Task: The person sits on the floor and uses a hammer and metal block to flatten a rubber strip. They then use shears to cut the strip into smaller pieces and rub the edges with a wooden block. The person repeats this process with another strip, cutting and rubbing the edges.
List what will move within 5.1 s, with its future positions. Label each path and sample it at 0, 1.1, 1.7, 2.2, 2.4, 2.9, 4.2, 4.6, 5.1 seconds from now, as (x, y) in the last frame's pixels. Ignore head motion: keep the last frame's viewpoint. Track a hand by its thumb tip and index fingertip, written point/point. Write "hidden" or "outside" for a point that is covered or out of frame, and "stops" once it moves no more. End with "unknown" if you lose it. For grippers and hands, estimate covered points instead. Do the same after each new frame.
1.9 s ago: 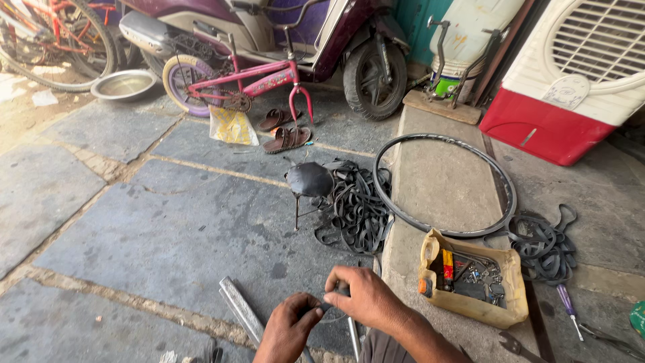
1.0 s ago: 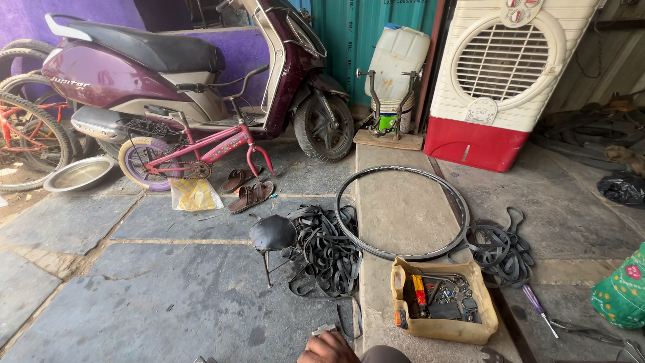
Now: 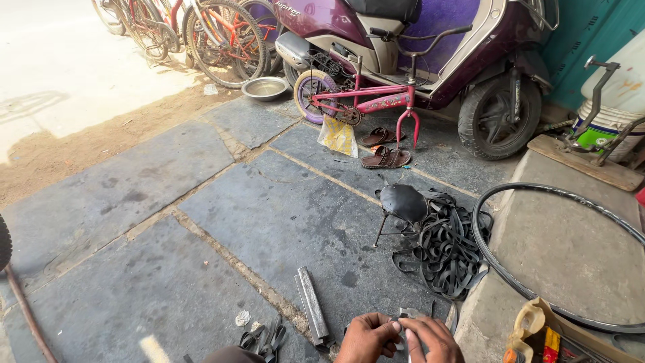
steel hammer: (407, 315) (407, 315) (400, 335) (381, 309) (331, 307) (322, 326) (326, 297) (319, 296) (324, 311)
black rubber strip: (396, 329) (345, 356) (328, 336) (332, 341) (323, 360) outside outside stops
left hand: (399, 322)/(396, 330) (311, 308)/(314, 309) (296, 330)/(296, 327) (303, 327)/(299, 331) (303, 331)/(299, 331) (302, 333)/(298, 333) (324, 320)/(306, 314) (316, 323)/(315, 322) (311, 317)/(310, 325)
right hand: (414, 334)/(406, 320) outside (392, 331)/(403, 329) (378, 312)/(387, 310) (331, 322)/(339, 325) (325, 339)/(330, 326) (332, 320)/(340, 314) (328, 316)/(334, 311) (332, 329)/(340, 320)

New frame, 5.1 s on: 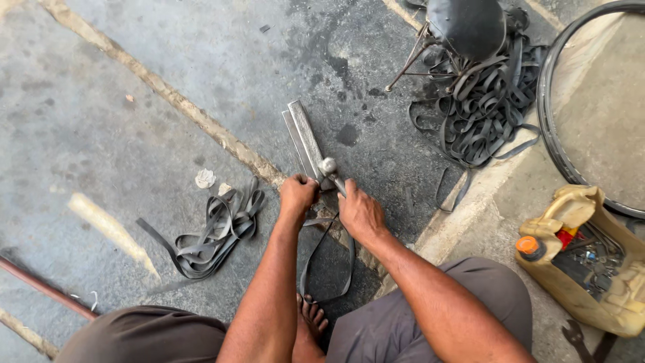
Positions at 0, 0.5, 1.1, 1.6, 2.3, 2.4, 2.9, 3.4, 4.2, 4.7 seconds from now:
steel hammer: (341, 187) (336, 187) (359, 184) (426, 190) stops
black rubber strip: (328, 224) (322, 226) (334, 223) (335, 212) (410, 203) (418, 204) (363, 215) (376, 209) (353, 210) (348, 206)
left hand: (315, 176)/(314, 184) (313, 176)/(311, 183) (315, 180)/(314, 187) (333, 162)/(334, 166) (379, 232)/(377, 236) (372, 245)/(373, 247) (362, 220)/(359, 185) (363, 236)/(375, 219) (352, 213)/(353, 188) (346, 207)/(348, 192)
right hand: (341, 193)/(350, 183) (339, 196)/(348, 187) (360, 187)/(369, 180) (357, 157)/(349, 176) (468, 153)/(457, 152) (490, 146)/(477, 145) (369, 200)/(360, 201) (388, 174)/(381, 173) (363, 195)/(362, 193) (356, 204)/(357, 190)

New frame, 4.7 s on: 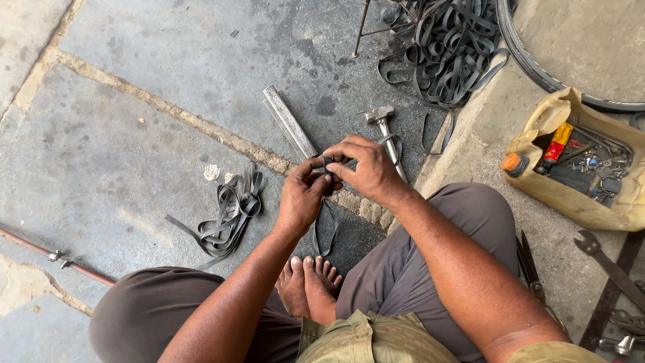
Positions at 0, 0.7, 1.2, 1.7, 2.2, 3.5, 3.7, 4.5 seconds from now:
black rubber strip: (328, 173) (336, 181) (340, 176) (400, 128) (393, 142) (379, 180) (376, 177) (369, 178)
left hand: (328, 176)/(328, 163) (328, 180)/(334, 163) (336, 174)/(338, 153) (363, 190)/(370, 189) (365, 183)/(359, 177) (380, 193)/(388, 167) (383, 196)/(383, 163) (375, 191)/(379, 174)
right hand: (330, 168)/(328, 155) (334, 163)/(336, 146) (336, 154)/(340, 146) (453, 42)/(456, 42) (420, 75)/(428, 73) (392, 193)/(390, 195) (391, 197)/(390, 197) (385, 201)/(389, 194)

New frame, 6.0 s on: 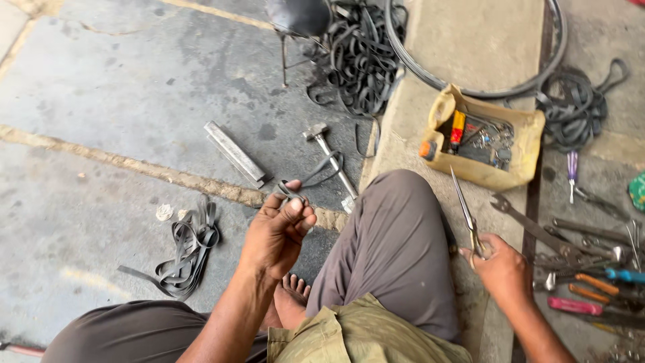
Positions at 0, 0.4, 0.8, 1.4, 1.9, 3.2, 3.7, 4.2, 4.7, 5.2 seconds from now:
large brass-handled shears: (471, 223) (350, 213) (336, 220) (339, 224) (443, 198) (487, 253) (487, 253) (487, 253) hidden hidden
black rubber strip: (293, 194) (289, 192) (293, 193) (296, 192) (301, 190) (368, 124) hidden hidden hidden hidden
small bundle of black rubber strips: (187, 252) (187, 252) (187, 252) (187, 252) (187, 252) (187, 252) (187, 252) (187, 252) (187, 252) (186, 234)
left hand: (297, 201)/(297, 185) (297, 201)/(295, 188) (300, 201)/(297, 194) (304, 204)/(301, 201) (298, 205)/(299, 203) (214, 178)/(235, 184) (251, 181)/(255, 187) (140, 197)/(159, 175) (142, 284)/(141, 281) (190, 261)/(189, 258)
right hand: (463, 255)/(482, 237) (345, 256)/(365, 219) (333, 259)/(350, 222) (343, 249)/(352, 228) (439, 224)/(460, 205) (427, 138)/(428, 124) unknown

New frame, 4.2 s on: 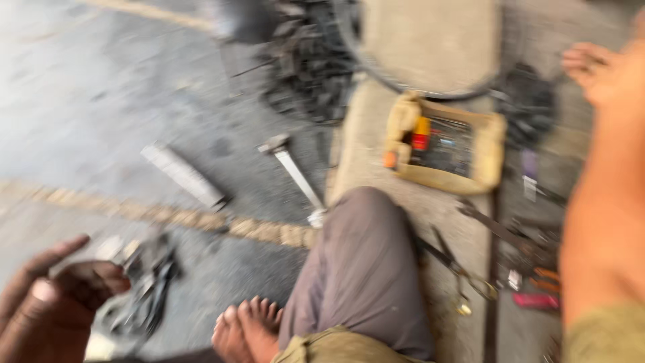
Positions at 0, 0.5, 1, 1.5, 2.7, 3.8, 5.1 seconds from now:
small bundle of black rubber strips: (144, 292) (144, 292) (143, 275) outside (85, 314) (124, 272) (124, 272)
long black rubber strip: hidden hidden hidden hidden (188, 273) (177, 275) (177, 313)
left hand: (56, 279)/(84, 242) (93, 343)/(93, 338) (152, 303)/(151, 298) outside (179, 264)/(178, 255) (76, 357)/(93, 350) (176, 346)/(172, 326)

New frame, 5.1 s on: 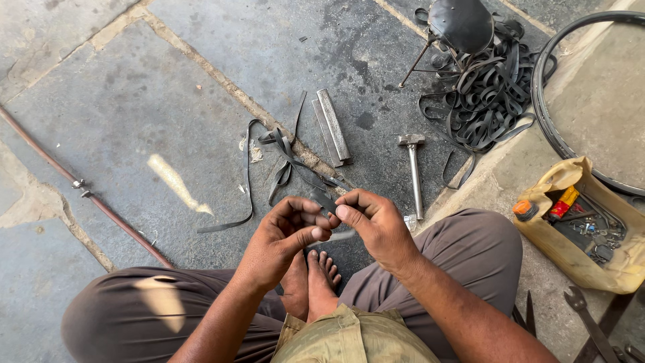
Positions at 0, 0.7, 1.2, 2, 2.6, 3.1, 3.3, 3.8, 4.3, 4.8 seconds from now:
long black rubber strip: (328, 205) (312, 219) (283, 213) (317, 217) (381, 209) (311, 185) (263, 199) (296, 215) (306, 199) (334, 214)
left hand: (318, 226)/(318, 212) (255, 203)/(258, 204) outside/(5, 218) outside (264, 339)/(248, 331) (231, 209)/(204, 178) (260, 202)/(236, 166) (274, 189)/(281, 180) (283, 189)/(283, 184) (317, 211)/(326, 214)
right hand: (339, 212)/(335, 211) (348, 228)/(349, 235) (479, 200)/(479, 201) (486, 168)/(487, 163) (537, 132)/(535, 129) (451, 179)/(449, 168) (374, 214)/(370, 189) (311, 226)/(297, 220) (326, 224)/(319, 224) (337, 221)/(330, 192)

